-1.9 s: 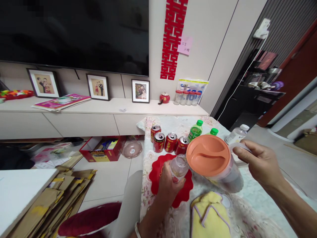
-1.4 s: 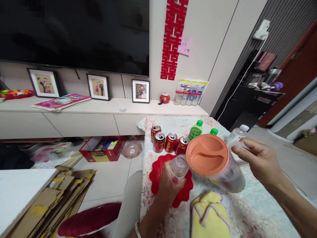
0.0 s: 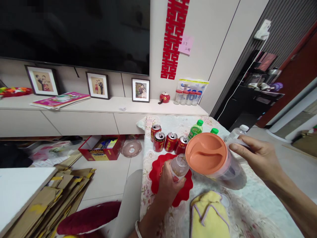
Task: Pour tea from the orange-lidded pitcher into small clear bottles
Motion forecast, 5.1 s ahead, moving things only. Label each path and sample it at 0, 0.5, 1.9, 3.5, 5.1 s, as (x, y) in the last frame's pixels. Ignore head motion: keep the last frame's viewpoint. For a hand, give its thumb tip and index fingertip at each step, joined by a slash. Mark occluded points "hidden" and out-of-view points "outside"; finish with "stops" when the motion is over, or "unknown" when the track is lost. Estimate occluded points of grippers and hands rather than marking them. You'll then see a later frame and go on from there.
right hand: (228, 144)/(246, 155) (227, 143)/(243, 155) (225, 143)/(245, 154) (224, 143)/(236, 150) (224, 144)/(240, 152)

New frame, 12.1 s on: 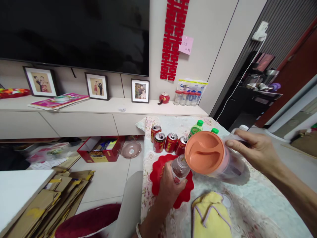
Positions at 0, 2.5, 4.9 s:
clear pitcher with orange lid: (214, 157) (216, 163) (219, 162)
right hand: (224, 141)/(237, 149) (241, 152)/(241, 164) (246, 156)/(245, 163)

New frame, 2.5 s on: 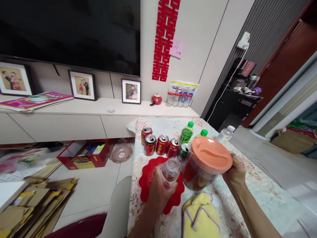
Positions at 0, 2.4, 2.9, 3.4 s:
clear pitcher with orange lid: (206, 164) (208, 163) (224, 156) (242, 190)
right hand: (229, 152)/(229, 164) (233, 156)/(232, 162) (258, 149)/(258, 154) (276, 181)/(273, 188)

